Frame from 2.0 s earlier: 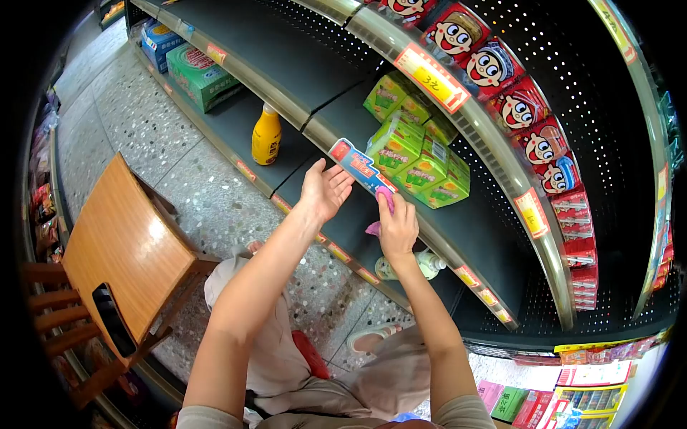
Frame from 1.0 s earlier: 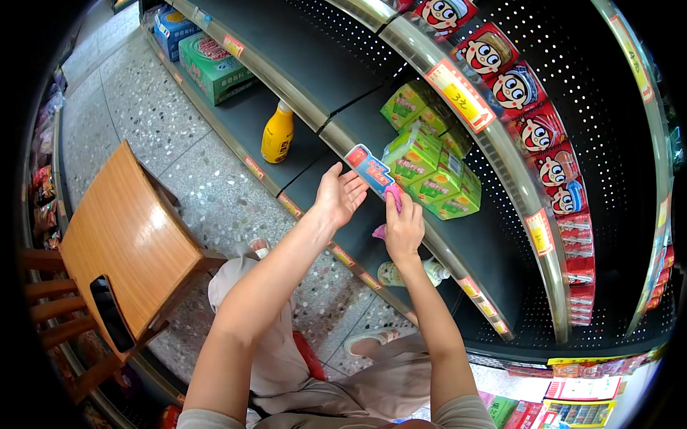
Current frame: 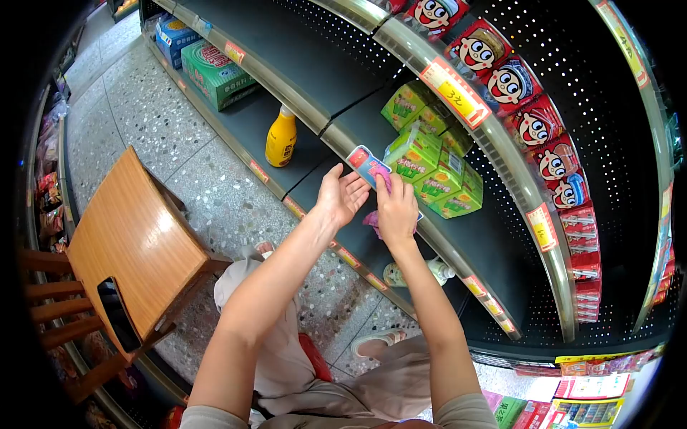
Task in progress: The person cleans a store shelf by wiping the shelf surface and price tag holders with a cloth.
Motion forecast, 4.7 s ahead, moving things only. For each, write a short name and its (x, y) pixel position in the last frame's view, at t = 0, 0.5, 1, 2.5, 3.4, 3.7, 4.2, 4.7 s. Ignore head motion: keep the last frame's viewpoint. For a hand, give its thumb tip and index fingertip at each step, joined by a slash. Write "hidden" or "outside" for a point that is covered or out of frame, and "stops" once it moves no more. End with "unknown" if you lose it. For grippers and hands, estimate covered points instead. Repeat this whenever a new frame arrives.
pink cleaning cloth: (382, 178) (389, 191) (367, 167) (365, 173) (378, 194) (364, 181) (369, 189) (382, 197)
right hand: (383, 195)/(382, 176) (389, 205)/(388, 188) (370, 181)/(367, 163) (366, 189)/(364, 172) (381, 209)/(378, 191) (367, 195)/(365, 180) (374, 203)/(371, 187) (385, 212)/(381, 194)

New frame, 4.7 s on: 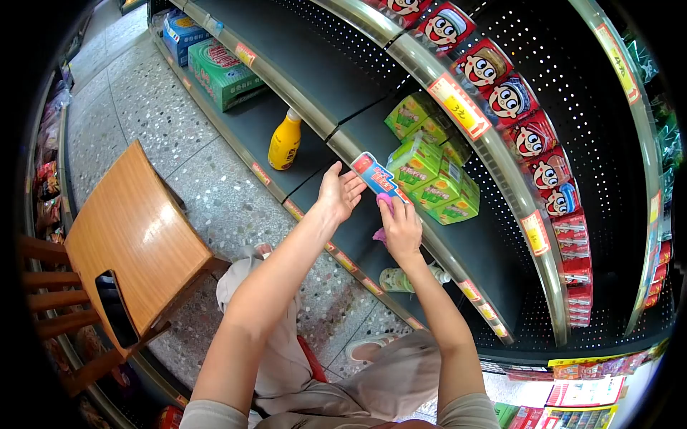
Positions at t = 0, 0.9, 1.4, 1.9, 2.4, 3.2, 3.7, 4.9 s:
pink cleaning cloth: (384, 202) (367, 168) (378, 184) (356, 159) (372, 183) (348, 163) (359, 177) (357, 155)
right hand: (387, 216)/(383, 199) (371, 186)/(370, 168) (379, 199)/(377, 182) (358, 176)/(356, 158) (375, 198)/(373, 184) (351, 180)/(350, 164) (363, 191)/(361, 175) (362, 170)/(358, 155)

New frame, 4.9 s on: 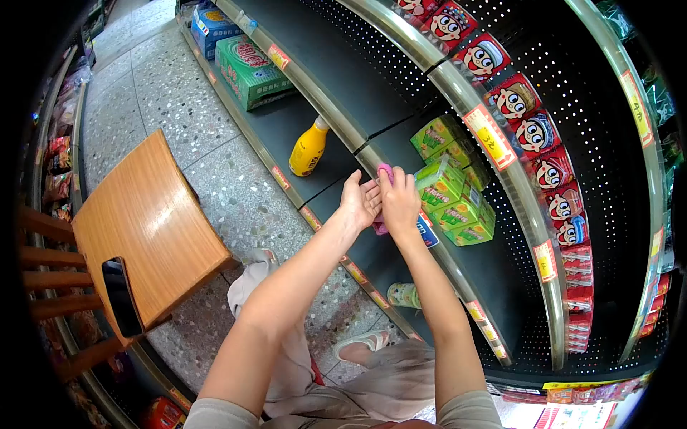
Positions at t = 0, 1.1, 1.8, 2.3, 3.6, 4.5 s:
pink cleaning cloth: (384, 172) (372, 148) (384, 168) (383, 167) (377, 161) (378, 167)
right hand: (387, 187)/(385, 172) (375, 164)/(375, 150) (386, 184)/(385, 168) (385, 184)/(384, 166) (380, 178)/(377, 161) (381, 184)/(380, 166)

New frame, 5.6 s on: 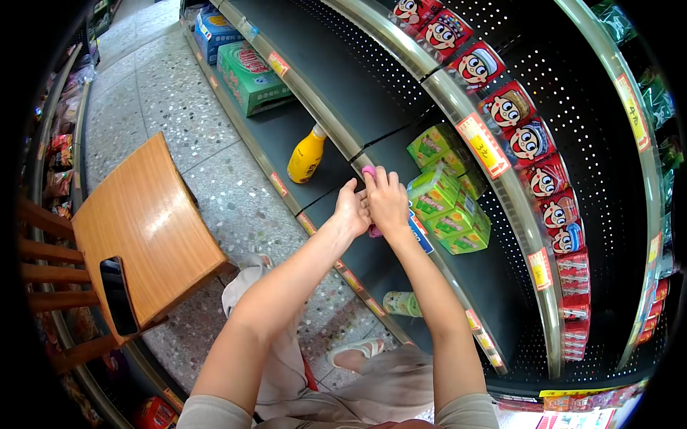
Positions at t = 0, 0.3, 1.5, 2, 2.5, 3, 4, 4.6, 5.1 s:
pink cleaning cloth: (369, 172) (376, 188) (355, 166) (372, 191) (368, 189) (352, 167) (390, 211) (424, 265) (431, 305)
left hand: (352, 179)/(377, 187) (352, 178)/(377, 186) (344, 176)/(376, 178) (342, 176)/(378, 188) (342, 180)/(376, 188) (339, 179)/(375, 181) (338, 179)/(371, 190) (347, 190)/(368, 199) (439, 282)/(431, 280)
right hand: (372, 190)/(371, 172) (380, 204)/(378, 185) (360, 181)/(359, 166) (376, 207)/(375, 190) (372, 204)/(372, 189) (356, 183)/(356, 169) (390, 225)/(390, 211) (422, 278)/(425, 263) (455, 301)/(451, 286)

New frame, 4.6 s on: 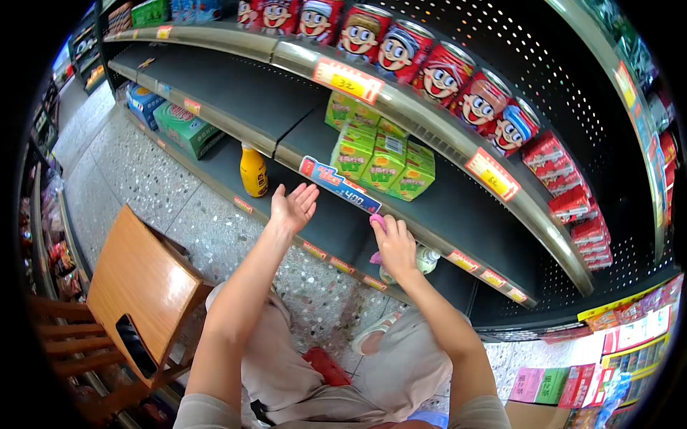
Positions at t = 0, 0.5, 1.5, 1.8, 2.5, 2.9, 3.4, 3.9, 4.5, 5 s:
pink cleaning cloth: (377, 223) (397, 261) (405, 300) (410, 330) (449, 395) (452, 373) (527, 304) (519, 284) (518, 280) (514, 268)
left hand: (280, 183)/(305, 183) (389, 234)/(391, 235) (419, 301)/(427, 277) (421, 322)/(428, 312) (479, 385)/(476, 390) (458, 349)/(455, 355) (444, 262)/(448, 260) (459, 242)/(462, 240) (462, 249)/(463, 243) (462, 250)/(463, 244)
right hand: (381, 236)/(377, 220) (423, 248)/(414, 234) (426, 275)/(423, 253) (431, 307)/(422, 297) (476, 381)/(465, 365) (461, 361)/(453, 343) (535, 298)/(541, 289) (520, 284)/(518, 279) (513, 270)/(512, 266) (511, 243)/(518, 234)

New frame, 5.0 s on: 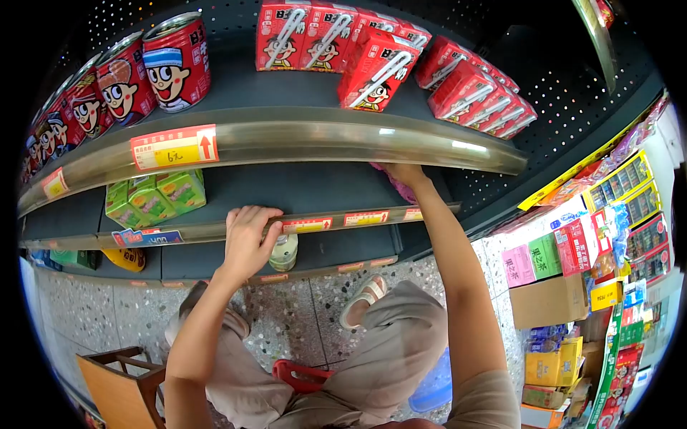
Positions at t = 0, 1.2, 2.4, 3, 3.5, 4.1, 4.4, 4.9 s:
pink cleaning cloth: (399, 184) (395, 196) (389, 192) (386, 188) (383, 179) (390, 200) (392, 198) (384, 190)
right hand: (376, 158)/(381, 142) (391, 209)/(389, 205) (388, 199)/(382, 191) (382, 188)/(377, 184) (379, 175)/(376, 172) (390, 205)/(383, 201) (392, 210)/(384, 205) (382, 196)/(379, 193)

